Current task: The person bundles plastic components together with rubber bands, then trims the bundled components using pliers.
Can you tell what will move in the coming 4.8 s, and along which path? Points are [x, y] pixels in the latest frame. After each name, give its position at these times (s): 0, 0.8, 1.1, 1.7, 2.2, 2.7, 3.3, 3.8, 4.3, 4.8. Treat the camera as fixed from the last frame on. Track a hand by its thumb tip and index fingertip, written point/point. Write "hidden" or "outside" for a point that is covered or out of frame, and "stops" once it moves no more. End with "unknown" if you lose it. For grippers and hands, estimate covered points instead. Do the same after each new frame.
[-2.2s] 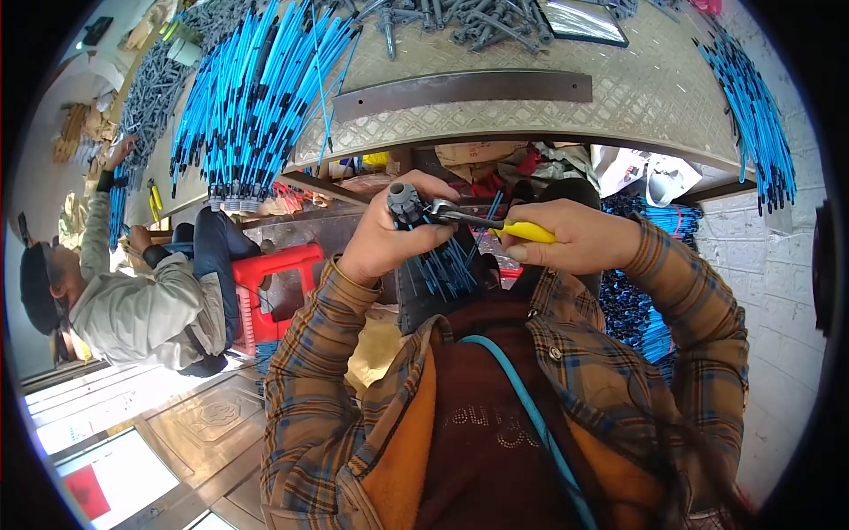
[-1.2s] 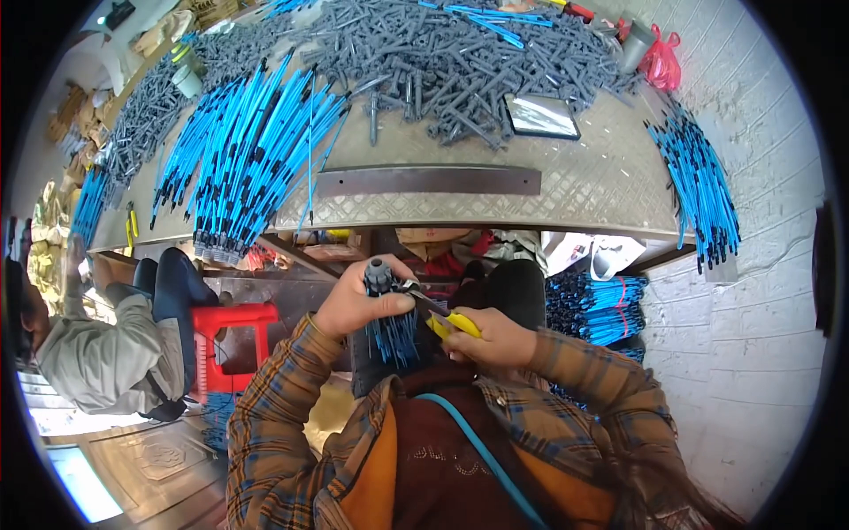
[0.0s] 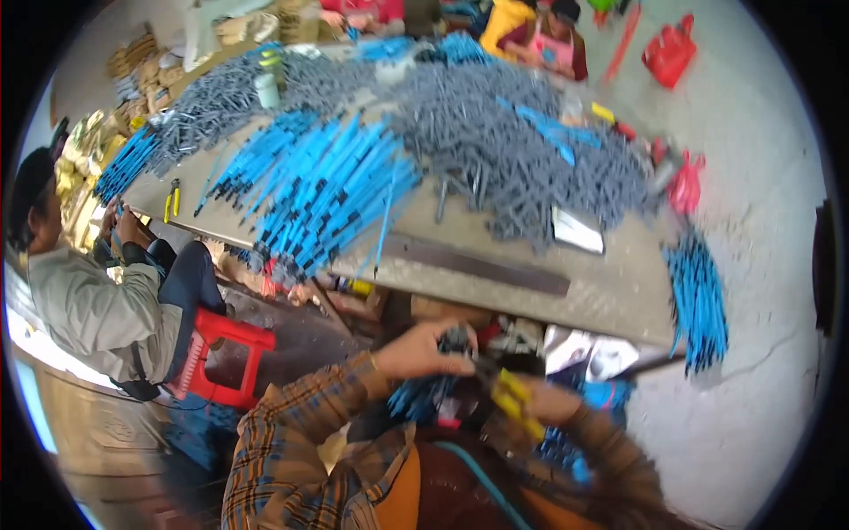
yellow-handled pliers: [504, 390] [485, 378] [476, 390] [482, 387] [490, 385] [490, 384] [492, 382] [487, 383] [488, 363] [482, 354]
left hand: [466, 377]/[471, 353] [451, 375]/[458, 343] [459, 378]/[462, 345] [457, 375]/[464, 345] [457, 385]/[470, 354] [458, 383]/[471, 352] [460, 387]/[464, 361] [453, 390]/[462, 364] [460, 365]/[455, 346] [435, 356]/[452, 325]
right hand: [504, 418]/[494, 386] [515, 415]/[491, 385] [494, 414]/[477, 405] [504, 401]/[502, 377] [515, 396]/[504, 411] [515, 401]/[506, 411] [519, 406]/[511, 400] [508, 409]/[497, 404] [503, 389]/[504, 386] [497, 381]/[492, 380]

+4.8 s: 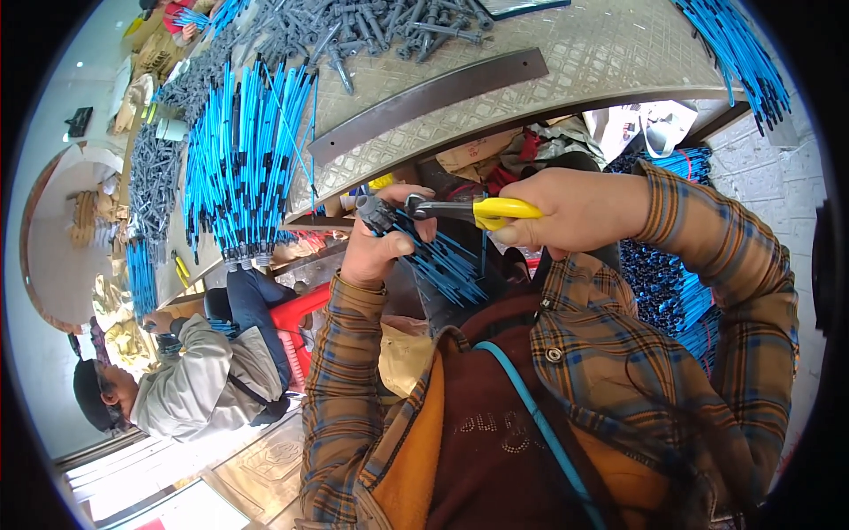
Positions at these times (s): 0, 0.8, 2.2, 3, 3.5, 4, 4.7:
yellow-handled pliers: [476, 211] [628, 58] [634, 45] stops
bundle of blue and black ribs: [427, 254] [448, 258] [493, 212] [453, 319] [441, 297] [453, 291] [470, 313]
left hand: [411, 248]/[425, 194] [475, 224]/[476, 192] [374, 180]/[400, 172] [426, 308]/[444, 301] [418, 287]/[427, 289] [433, 276]/[439, 280] [445, 320]/[450, 314]
right hand: [504, 239]/[508, 235] [644, 91]/[647, 73] [464, 246]/[447, 218] [491, 333]/[457, 311] [478, 307]/[431, 272] [464, 298]/[442, 274] [491, 323]/[475, 304]

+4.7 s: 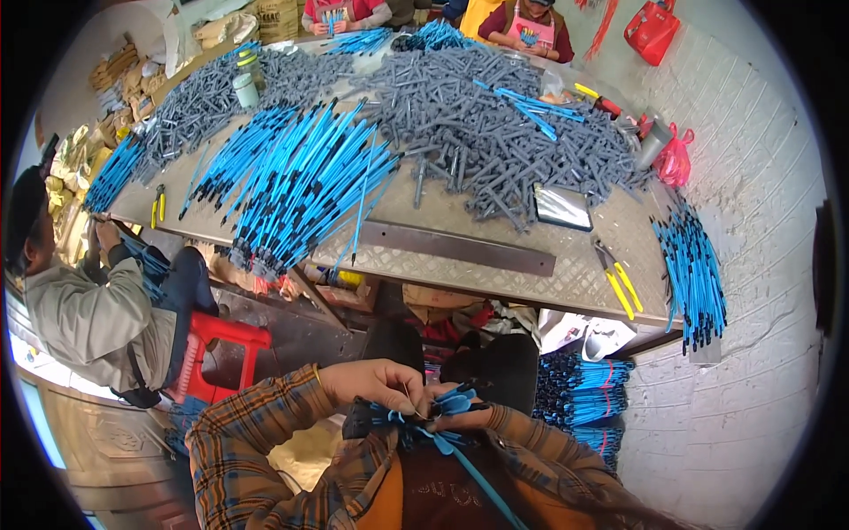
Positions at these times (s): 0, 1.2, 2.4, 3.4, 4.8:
bundle of blue and black ribs: [422, 416] [442, 411] [425, 411] [420, 411] [442, 413]
gray plastic notched tube: [419, 185] hidden [424, 399] [418, 400] [427, 400]
left hand: [412, 411]/[415, 408] [412, 166]/[402, 158] [415, 399]/[429, 391] [415, 400]/[427, 393] [426, 411]/[436, 388]
right hand: [427, 432]/[418, 414] [443, 422]/[446, 416] [422, 425]/[418, 402] [419, 424]/[416, 401] [448, 400]/[431, 396]

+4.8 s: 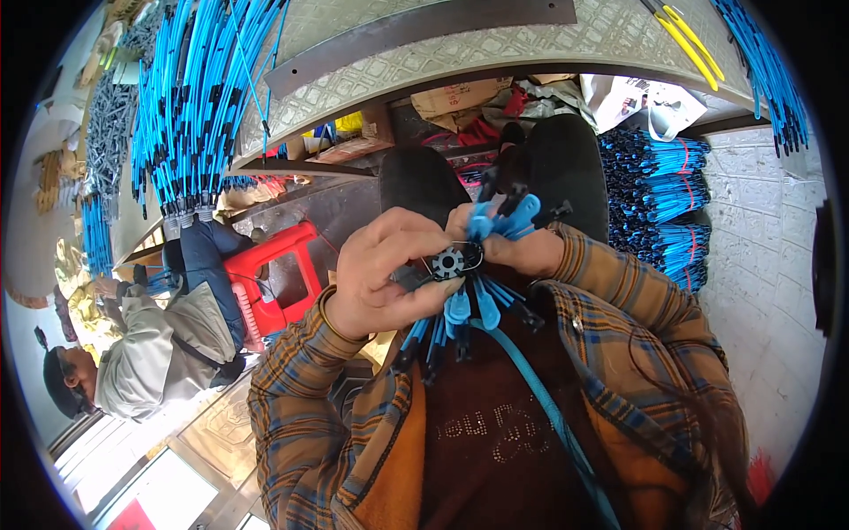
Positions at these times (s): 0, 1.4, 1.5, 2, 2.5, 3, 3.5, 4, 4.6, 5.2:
bundle of blue and black ribs: [475, 276] [473, 317] [472, 316] [465, 317] [395, 151] [385, 194] [404, 222] [411, 216] [418, 204] [422, 191]
gray plastic notched tube: [447, 262] [469, 312] [470, 312] [465, 315] [398, 146] [394, 198] [408, 223] [414, 212] [413, 205] [422, 201]
left hand: [450, 282]/[449, 247] [450, 338]/[456, 247] [452, 338]/[457, 244] [466, 304]/[468, 163] [435, 211]/[372, 151] [410, 214]/[390, 178] [421, 248]/[416, 202] [433, 226]/[425, 192] [439, 212]/[430, 193] [446, 204]/[425, 183]
right hand: [477, 254]/[460, 245] [477, 310]/[446, 285] [477, 311]/[446, 285] [479, 318]/[451, 295] [406, 170]/[408, 142] [408, 221]/[402, 177] [447, 223]/[432, 210] [443, 220]/[446, 213] [458, 217]/[436, 182] [463, 202]/[444, 185]

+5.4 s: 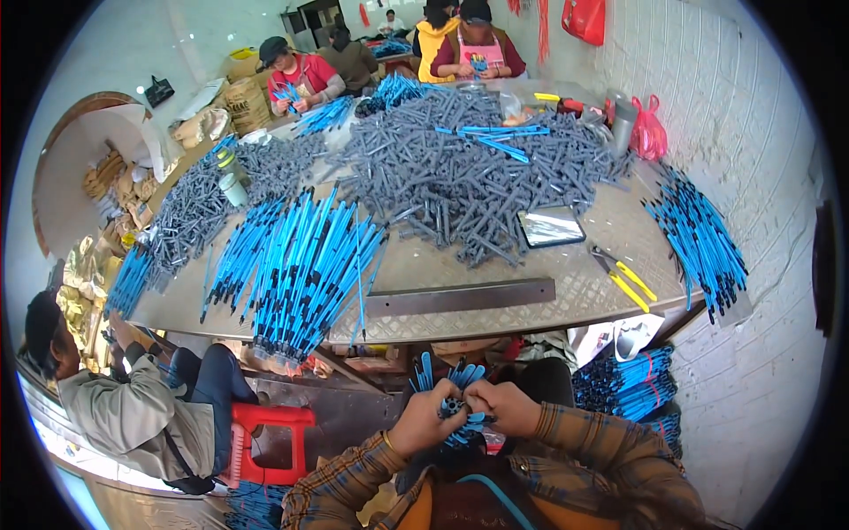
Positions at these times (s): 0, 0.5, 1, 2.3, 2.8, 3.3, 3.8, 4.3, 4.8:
yellow-handled pliers: [622, 276] [622, 276] [615, 267] [494, 387] [494, 389] [500, 403] [497, 425] [496, 416] [498, 406]
bundle of blue and black ribs: [452, 397] [454, 386] [449, 392] [438, 408] [437, 408] [436, 417] [436, 423] [434, 415] [438, 402]
gray plastic notched tube: [452, 405] [450, 399] [447, 404] [437, 413] [435, 411] [436, 416] [435, 423] [435, 418] [439, 405]
left hand: [465, 412]/[456, 398] [472, 406]/[464, 395] [469, 409]/[460, 401] [460, 433]/[459, 407] [462, 431]/[460, 406] [462, 441]/[457, 413] [458, 443]/[457, 413] [456, 438]/[454, 409] [459, 421]/[456, 398]
right hand: [473, 408]/[467, 396] [575, 336]/[574, 321] [618, 282]/[630, 277] [518, 376]/[503, 363] [515, 382]/[502, 367] [529, 415]/[521, 399] [531, 441]/[506, 412] [526, 428]/[502, 402] [526, 442]/[502, 419]

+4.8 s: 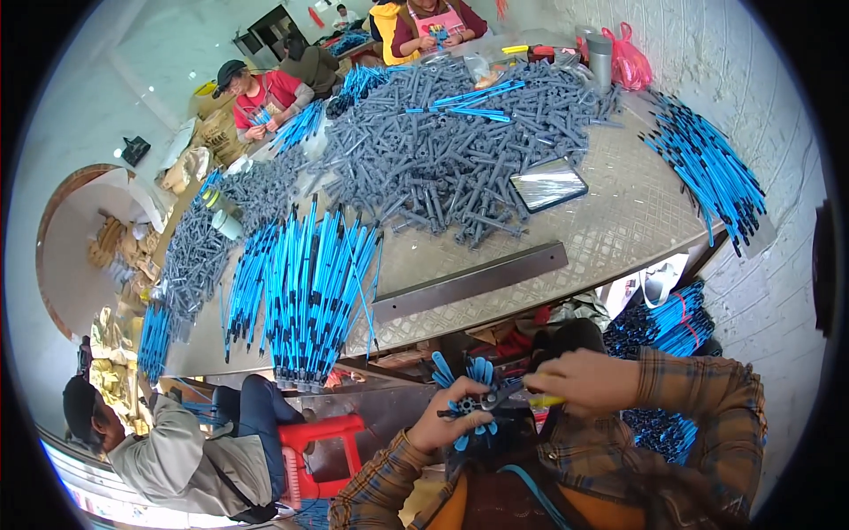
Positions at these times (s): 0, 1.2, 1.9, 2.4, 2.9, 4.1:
yellow-handled pliers: [528, 394] [533, 414] [543, 421] [542, 422] [536, 425] [539, 412]
bundle of blue and black ribs: [466, 401] [474, 419] [482, 424] stops
gray plastic notched tube: [467, 404] [474, 417] [481, 422] stops
left hand: [490, 417]/[484, 394] [498, 437]/[493, 408] [505, 443]/[513, 405] [503, 445]/[514, 404] [499, 446]/[509, 408] [505, 442]/[510, 404]
right hand: [562, 427]/[536, 404] [565, 435]/[548, 438] [566, 424]/[571, 433] [567, 426]/[570, 434] [556, 428]/[562, 437] [559, 427]/[567, 407]

